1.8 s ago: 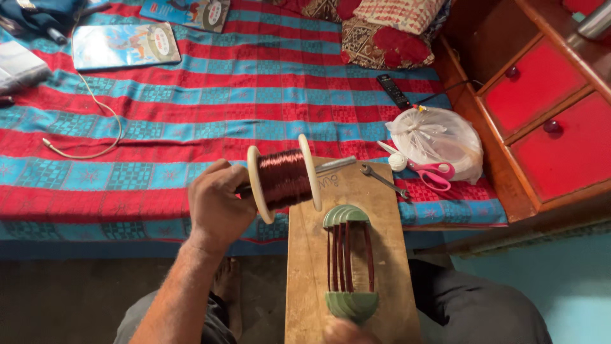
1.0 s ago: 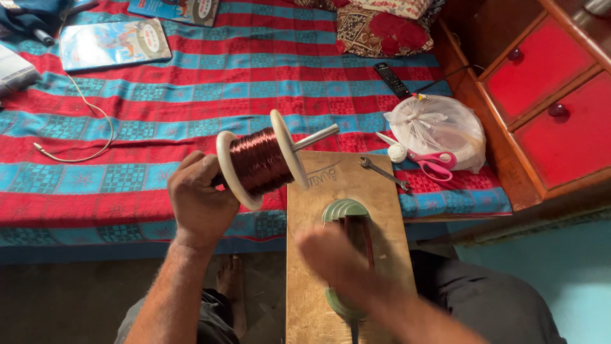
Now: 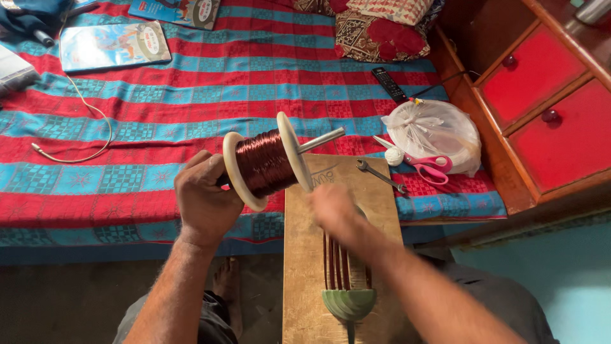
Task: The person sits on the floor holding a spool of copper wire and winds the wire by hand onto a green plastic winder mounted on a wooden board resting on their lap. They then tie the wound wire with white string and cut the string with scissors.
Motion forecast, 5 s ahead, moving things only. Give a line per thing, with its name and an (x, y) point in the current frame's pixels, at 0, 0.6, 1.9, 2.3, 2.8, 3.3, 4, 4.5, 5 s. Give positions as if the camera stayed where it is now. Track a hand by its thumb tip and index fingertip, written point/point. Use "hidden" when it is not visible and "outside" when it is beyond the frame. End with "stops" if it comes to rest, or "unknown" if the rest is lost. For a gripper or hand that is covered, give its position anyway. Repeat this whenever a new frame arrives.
spool of copper wire on a metal rod: (266, 162) (278, 171) (273, 169) (256, 162) (275, 171) (252, 159) (260, 166) (250, 159) (269, 169)
left hand: (261, 179)/(244, 163) (259, 182)/(249, 177) (256, 181)/(246, 173) (241, 179)/(225, 174) (251, 185)/(248, 177) (241, 175)/(227, 157) (247, 182)/(235, 171) (244, 174)/(229, 161) (256, 184)/(244, 174)
right hand: (316, 205)/(317, 209) (390, 290)/(395, 285) (371, 207)/(376, 214) (312, 274)/(309, 274) (397, 291)/(403, 295) (320, 213)/(318, 214) (396, 251)/(400, 260) (310, 271)/(312, 268) (390, 288)/(396, 284)

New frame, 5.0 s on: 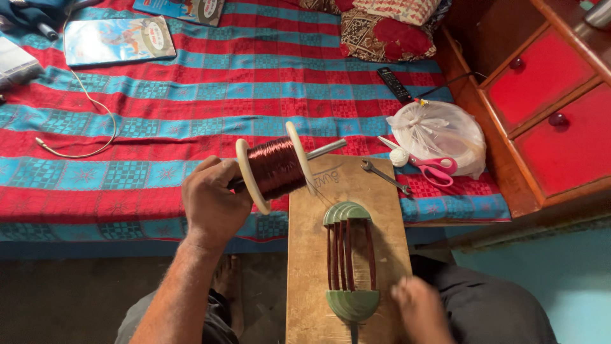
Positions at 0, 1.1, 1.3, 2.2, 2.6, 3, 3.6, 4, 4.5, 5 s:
spool of copper wire on a metal rod: (275, 168) (277, 168) (279, 167) (289, 174) (275, 165) (278, 170) (274, 164) (269, 165) (279, 168) (261, 155)
left hand: (261, 183)/(250, 172) (262, 180)/(251, 174) (266, 174)/(250, 174) (271, 186)/(260, 181) (269, 180)/(255, 165) (260, 179)/(253, 169) (267, 175)/(253, 165) (261, 180)/(244, 169) (262, 177)/(254, 169) (258, 172)/(242, 149)
right hand: (391, 289)/(397, 285) (398, 292)/(398, 296) (381, 221)/(391, 230) (382, 309)/(387, 313) (332, 197)/(341, 192) (313, 324)/(310, 317) (346, 196)/(352, 195) (309, 309)/(304, 306) (397, 288)/(403, 293) (310, 215)/(309, 218)

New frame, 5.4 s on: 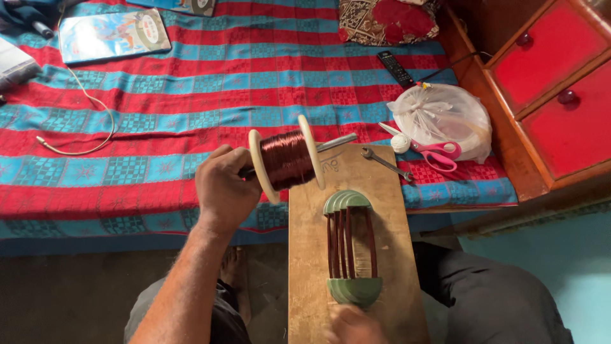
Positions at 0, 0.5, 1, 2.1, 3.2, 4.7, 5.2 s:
spool of copper wire on a metal rod: (285, 160) (283, 158) (277, 159) (272, 153) (273, 148) (235, 135) (259, 144)
left hand: (263, 170)/(257, 163) (268, 167)/(257, 162) (259, 170)/(247, 165) (264, 172)/(242, 164) (261, 161)/(242, 159) (238, 149)/(217, 133) (250, 163)/(235, 150)
right hand: (332, 324)/(332, 318) (355, 186)/(361, 187) (318, 276)/(314, 273) (310, 227)/(308, 227) (362, 187)/(369, 194) (316, 229)/(314, 232) (391, 299)/(396, 306)

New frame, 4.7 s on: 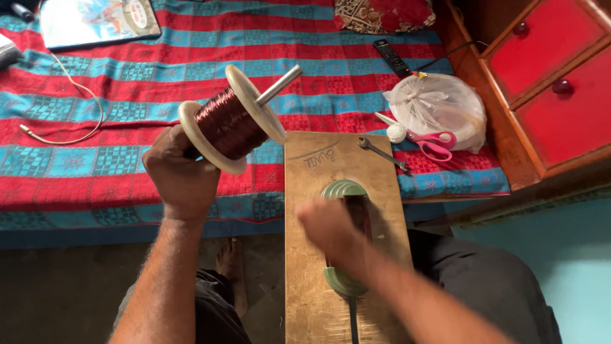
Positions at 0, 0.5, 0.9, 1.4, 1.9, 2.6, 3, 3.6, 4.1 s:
spool of copper wire on a metal rod: (230, 123) (254, 132) (232, 123) (263, 142) (249, 131) (263, 145) (246, 131) (261, 144) (256, 139)
left hand: (233, 137)/(211, 121) (245, 152)/(230, 139) (240, 135)/(214, 118) (245, 155)/(231, 151) (245, 143)/(224, 123) (243, 157)/(227, 157) (237, 141)/(223, 127) (239, 153)/(229, 150) (246, 154)/(231, 139)
right hand: (312, 219)/(309, 222) (386, 287)/(390, 293) (338, 177)/(344, 171) (318, 317)/(321, 311) (355, 179)/(362, 184) (330, 317)/(333, 311) (389, 213)/(394, 216) (321, 273)/(314, 267) (395, 247)/(402, 257)

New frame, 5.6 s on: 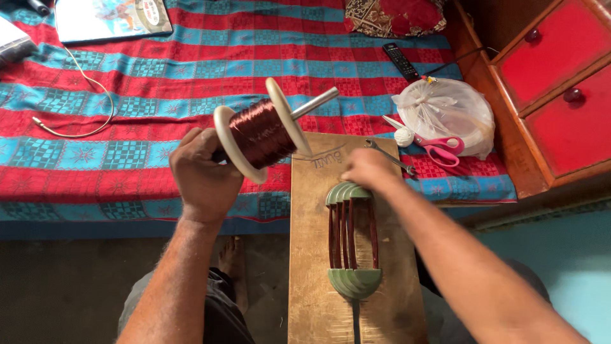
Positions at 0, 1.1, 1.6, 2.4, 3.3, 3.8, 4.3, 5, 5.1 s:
spool of copper wire on a metal rod: (261, 133) (259, 133) (271, 145) (255, 131) (261, 130) (265, 142) (262, 132) (275, 143) (272, 138)
left hand: (255, 149)/(234, 141) (251, 148)/(234, 127) (249, 158)/(240, 151) (252, 144)/(231, 123) (256, 146)/(236, 137) (248, 153)/(231, 150) (251, 146)/(230, 145) (252, 151)/(242, 153) (255, 153)/(239, 152)
right hand: (344, 177)/(349, 172) (344, 177)/(354, 173) (327, 322)/(324, 311) (324, 209)/(325, 209) (360, 178)/(370, 183) (323, 300)/(323, 298) (381, 193)/(389, 202) (343, 314)/(346, 313) (383, 297)/(388, 303)

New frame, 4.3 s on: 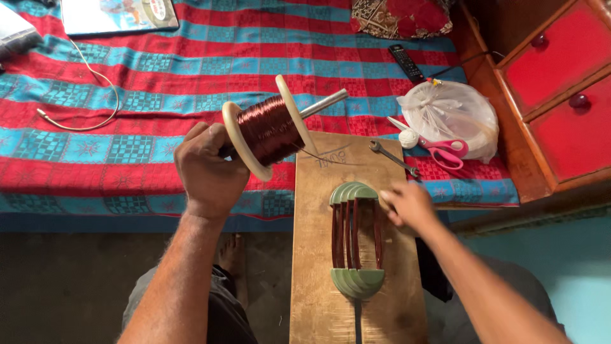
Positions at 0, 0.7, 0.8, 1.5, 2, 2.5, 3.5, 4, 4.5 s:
spool of copper wire on a metal rod: (268, 130) (281, 141) (279, 136) (265, 130) (278, 138) (260, 127) (265, 129) (264, 129) (256, 130)
left hand: (258, 144)/(237, 142) (258, 149)/(248, 150) (260, 150)/(245, 149) (255, 146)/(234, 144) (263, 147)/(245, 146) (253, 139)/(236, 118) (256, 137)/(243, 120) (254, 140)/(238, 135) (241, 140)/(235, 135)
right hand: (383, 194)/(391, 204) (343, 314)/(346, 313) (383, 298)/(387, 304) (319, 254)/(316, 254) (402, 260)/(412, 268) (316, 217)/(313, 218) (332, 177)/(335, 177) (306, 252)/(311, 255) (307, 234)/(316, 238)

